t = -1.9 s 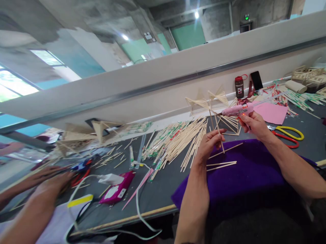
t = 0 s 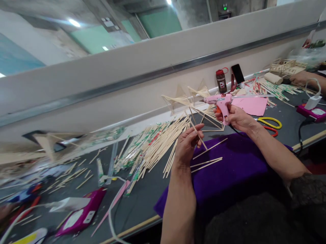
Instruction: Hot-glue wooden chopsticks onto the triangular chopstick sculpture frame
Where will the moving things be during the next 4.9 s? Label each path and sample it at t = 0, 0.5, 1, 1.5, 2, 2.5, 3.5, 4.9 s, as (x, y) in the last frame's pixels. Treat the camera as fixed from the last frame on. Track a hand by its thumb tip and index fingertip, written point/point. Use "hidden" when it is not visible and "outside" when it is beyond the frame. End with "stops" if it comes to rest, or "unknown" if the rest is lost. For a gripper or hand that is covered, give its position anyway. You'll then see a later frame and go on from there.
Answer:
pink hot glue gun: (221, 103) (249, 98) (248, 102) (249, 105) stops
wooden chopstick: (198, 132) (198, 129) (200, 131) (202, 134) (208, 131) (210, 109) (202, 113) (201, 116)
left hand: (199, 132)/(203, 126) (201, 132)/(205, 126) (202, 132)/(207, 126) (203, 132)/(207, 126) (211, 131)/(212, 138) (189, 122)/(188, 119) (193, 116)/(192, 114) (192, 115)/(191, 113)
right hand: (225, 123)/(218, 110) (243, 99)/(246, 100) (245, 105)/(247, 104) (235, 106)/(233, 107) (208, 126)/(207, 129) (212, 110)/(212, 112) (205, 114)/(204, 117) (205, 116)/(204, 120)

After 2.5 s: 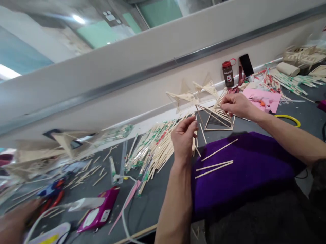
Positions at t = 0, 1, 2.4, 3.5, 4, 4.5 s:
wooden chopstick: (220, 107) (210, 110) (209, 114) stops
left hand: (198, 122)/(196, 118) (201, 114)/(199, 111) stops
right hand: (223, 108)/(222, 111) (213, 111)/(212, 114) (214, 114)/(212, 117) stops

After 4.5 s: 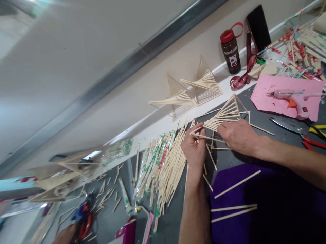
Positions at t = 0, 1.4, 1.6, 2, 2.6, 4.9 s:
left hand: (203, 129)/(203, 125) (206, 135)/(199, 122) (195, 147)/(188, 137) (219, 149)/(213, 139) (242, 148)/(237, 142) (248, 142)/(244, 148)

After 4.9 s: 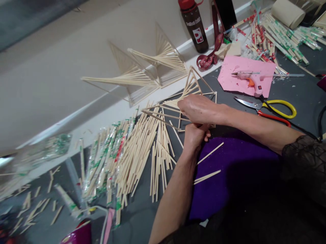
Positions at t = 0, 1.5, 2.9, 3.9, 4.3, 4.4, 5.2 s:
left hand: (212, 122)/(210, 129) (208, 129)/(211, 134) (210, 129)/(212, 135) (211, 126)/(211, 130) stops
right hand: (189, 112)/(192, 118) (185, 114)/(184, 115) (186, 113)/(188, 114) (186, 110)/(185, 116) (186, 112)/(187, 117) (187, 112)/(188, 116) (185, 111)/(185, 116)

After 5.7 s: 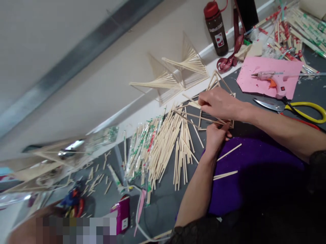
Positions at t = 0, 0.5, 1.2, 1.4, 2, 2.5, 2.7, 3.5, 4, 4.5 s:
wooden chopstick: (201, 106) (202, 119) (206, 146) (204, 150) (209, 163) (211, 162) (211, 162) stops
wooden chopstick: hidden hidden hidden hidden (184, 142) (181, 140) (176, 141) hidden hidden hidden
left hand: (231, 123)/(230, 126) (219, 136)/(222, 130) (167, 149)/(169, 147) (173, 149)/(174, 148) (177, 157)/(178, 159) (169, 155)/(171, 154) (166, 154)/(168, 153) (171, 142)/(174, 135) (167, 126)/(172, 125) (153, 118)/(154, 118)
right hand: (205, 106)/(202, 109) (201, 118)/(202, 121) (201, 147)/(205, 146) (202, 151)/(206, 151) (203, 164)/(207, 162) (207, 164)/(208, 163) (207, 164)/(209, 162) (209, 164)/(209, 162) stops

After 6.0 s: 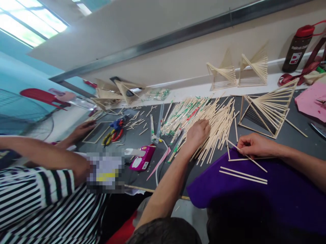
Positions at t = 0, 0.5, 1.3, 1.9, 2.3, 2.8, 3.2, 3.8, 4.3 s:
left hand: (209, 124)/(211, 124) (207, 116)/(208, 117) (206, 104)/(205, 102) (203, 128)/(203, 127) (197, 122)/(195, 119) (186, 146)/(186, 146) (183, 149)/(184, 150) (194, 139)/(194, 136) (189, 142)/(190, 142)

